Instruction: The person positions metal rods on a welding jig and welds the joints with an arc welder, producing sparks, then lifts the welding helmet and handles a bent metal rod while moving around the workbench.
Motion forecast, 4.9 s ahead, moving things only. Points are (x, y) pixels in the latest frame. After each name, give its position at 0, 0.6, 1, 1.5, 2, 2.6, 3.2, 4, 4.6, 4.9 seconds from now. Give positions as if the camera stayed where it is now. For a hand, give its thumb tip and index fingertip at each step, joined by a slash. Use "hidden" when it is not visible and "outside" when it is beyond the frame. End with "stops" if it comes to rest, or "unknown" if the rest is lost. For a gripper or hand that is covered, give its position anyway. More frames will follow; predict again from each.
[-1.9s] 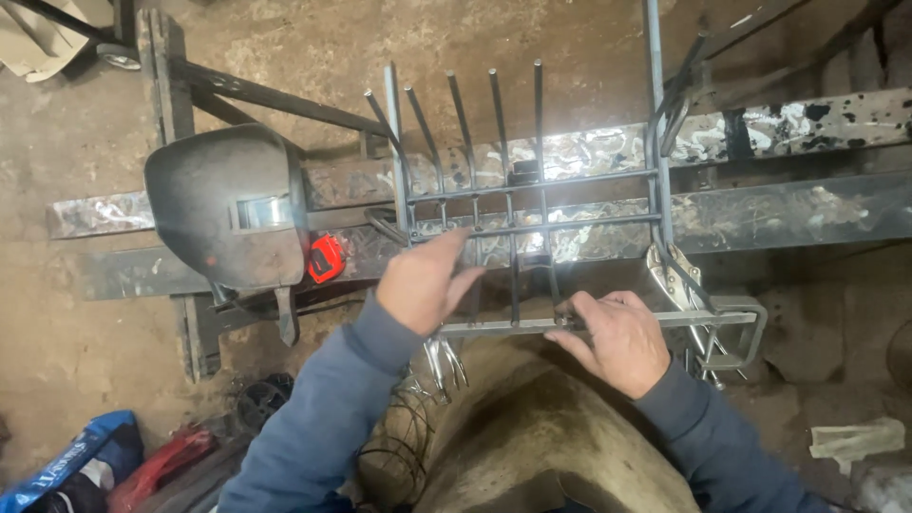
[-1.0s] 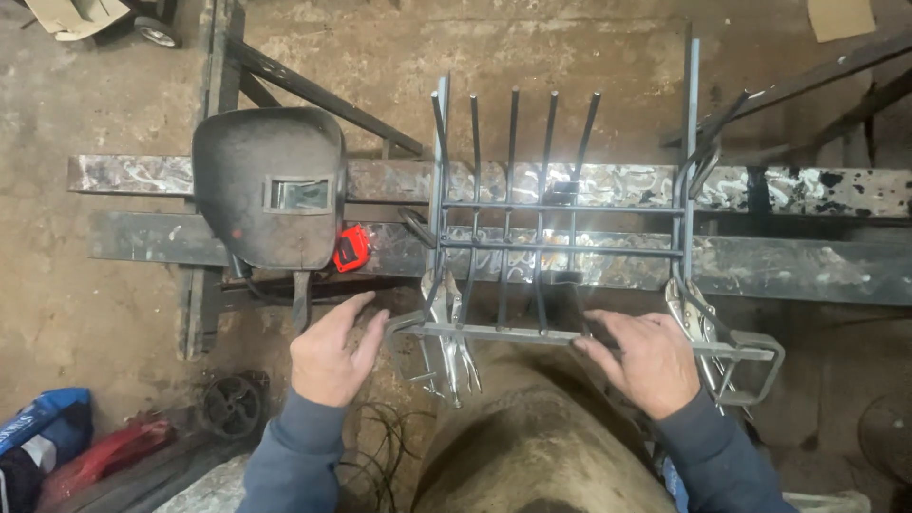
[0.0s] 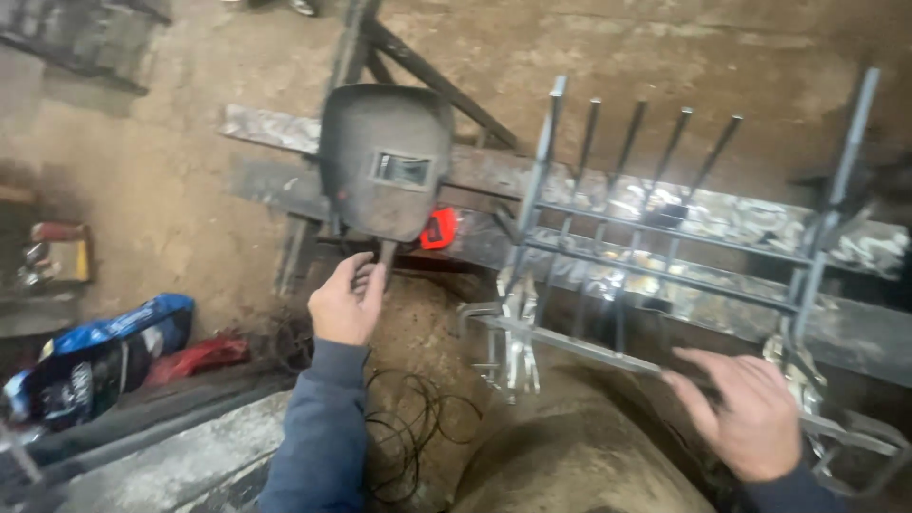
black and white electrode holder: hidden hidden (314, 200) (265, 191) (339, 197) (489, 209) (518, 202) (524, 202) stops
left hand: (383, 268)/(369, 253) (367, 340)/(354, 334) (328, 251)/(308, 246) (305, 225)/(280, 231) unknown
right hand: (670, 381)/(685, 353) (575, 417)/(580, 396) (516, 444)/(508, 433) (464, 461)/(471, 454) (658, 403)/(680, 388) (681, 376)/(691, 354) (674, 386)/(684, 362) stops

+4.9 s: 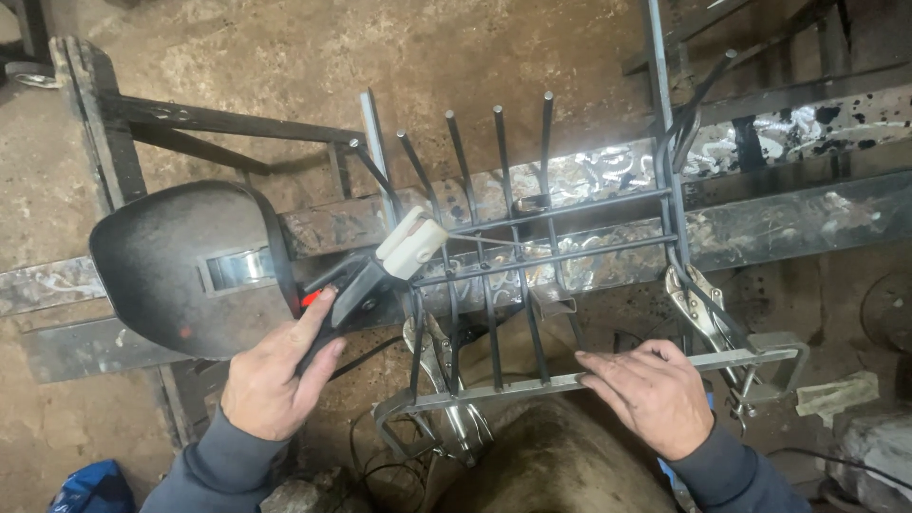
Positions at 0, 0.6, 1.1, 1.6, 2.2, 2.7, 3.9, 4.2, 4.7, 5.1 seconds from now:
black and white electrode holder: (366, 286) (373, 290) (380, 321) (373, 315) (373, 300) (371, 297) (362, 285) stops
left hand: (338, 347)/(324, 291) (342, 353)/(332, 296) (345, 377)/(337, 328) (345, 371)/(334, 322) (346, 362)/(329, 310) (347, 358)/(331, 307) (335, 347)/(319, 293) stops

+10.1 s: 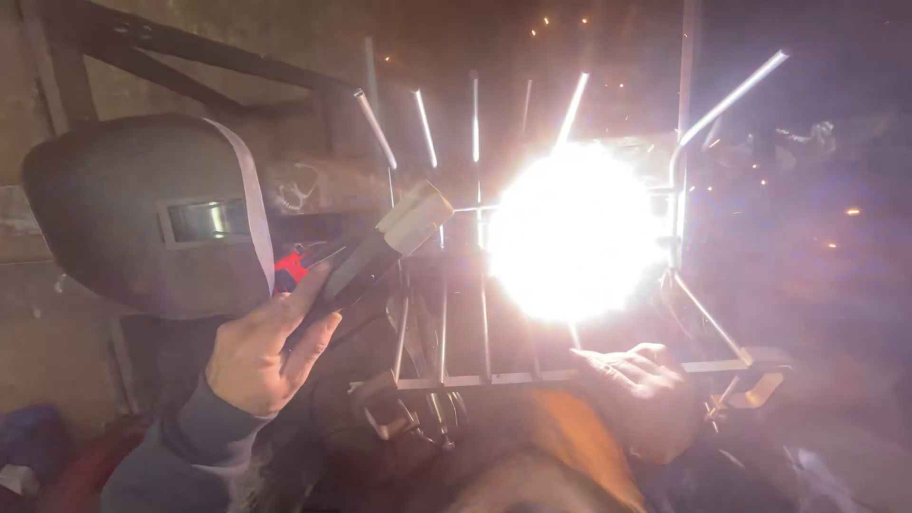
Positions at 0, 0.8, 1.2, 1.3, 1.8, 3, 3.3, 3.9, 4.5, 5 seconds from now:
black and white electrode holder: (365, 265) (371, 261) (365, 262) (365, 261) (368, 260) (369, 258) (370, 259) (363, 262) (330, 288) (228, 389)
left hand: (334, 323)/(321, 269) (339, 321)/(325, 268) (333, 321)/(318, 265) (333, 320)/(319, 265) (334, 317)/(321, 261) (339, 314)/(326, 260) (340, 315)/(325, 262) (336, 325)/(316, 267) (316, 348)/(282, 290) (272, 446)/(262, 416)
right hand: (592, 394)/(581, 354) (580, 376)/(578, 352) (577, 377)/(580, 351) (577, 377)/(580, 352) (581, 376)/(580, 350) (587, 377)/(581, 349) (581, 374)/(578, 347) (575, 374)/(576, 349) (573, 370)/(572, 346) (587, 383)/(587, 347)

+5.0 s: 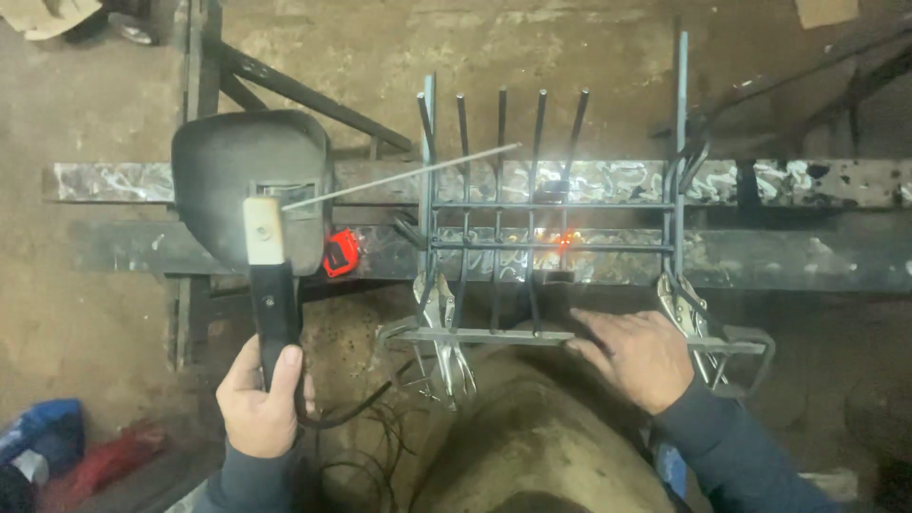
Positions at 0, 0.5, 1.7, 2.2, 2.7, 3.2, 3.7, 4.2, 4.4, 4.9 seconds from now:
black and white electrode holder: (272, 296) (242, 399) (216, 436) (198, 475) outside outside (208, 419) (421, 336) (440, 321) (451, 311)
handheld welding shield: (254, 195) (254, 195) (254, 195) (254, 195) (278, 185) (263, 157) (500, 92) (877, 312) (859, 328) (852, 344)
left hand: (296, 353)/(291, 330) (278, 442)/(283, 435) (255, 471)/(260, 459) (233, 504)/(239, 489) outside outside (185, 432)/(225, 411) (393, 360)/(384, 319) (414, 341)/(398, 308) (428, 332)/(405, 302)
right hand: (576, 344)/(579, 314) (609, 197)/(617, 179) (605, 209)/(619, 187) (527, 211)/(545, 190) (271, 330)/(313, 318) (250, 277)/(261, 290) (479, 340)/(477, 338) (704, 396)/(683, 414) (691, 414)/(665, 432) (685, 424)/(663, 433)

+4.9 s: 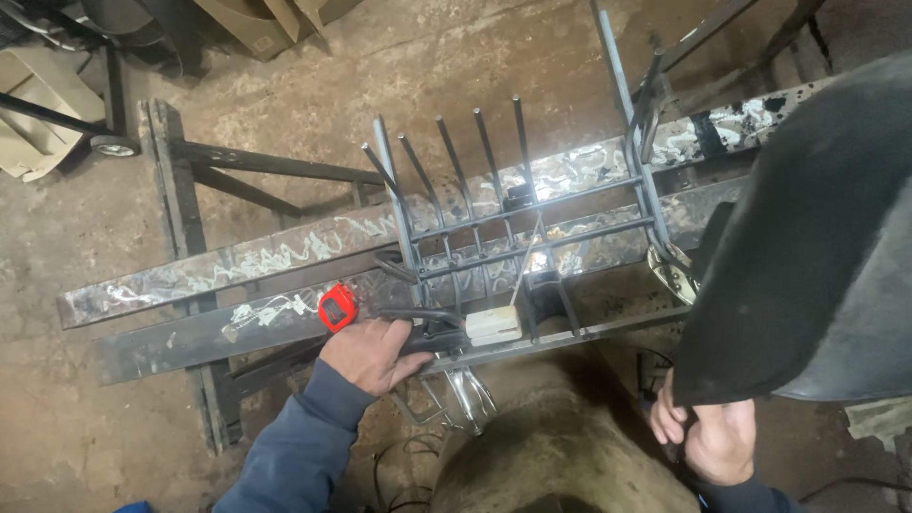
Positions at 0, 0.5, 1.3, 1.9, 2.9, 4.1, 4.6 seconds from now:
black and white electrode holder: (443, 333) (420, 329) (443, 332) (422, 331) hidden hidden (433, 333)
handheld welding shield: (809, 249) (658, 282) (807, 231) (655, 278) (629, 288) (625, 295) (701, 247)
left hand: (427, 359)/(399, 337) (424, 352)/(403, 324) (428, 355)/(403, 331) (427, 355)/(407, 326) (420, 352)/(413, 322) (422, 348)/(415, 322) (418, 358)/(403, 326)
right hand: (695, 377)/(678, 393) (622, 404)/(614, 400) (688, 380)/(676, 393) (627, 413)/(621, 411) (627, 418)/(610, 396) (621, 421)/(616, 413) (650, 405)/(645, 397)

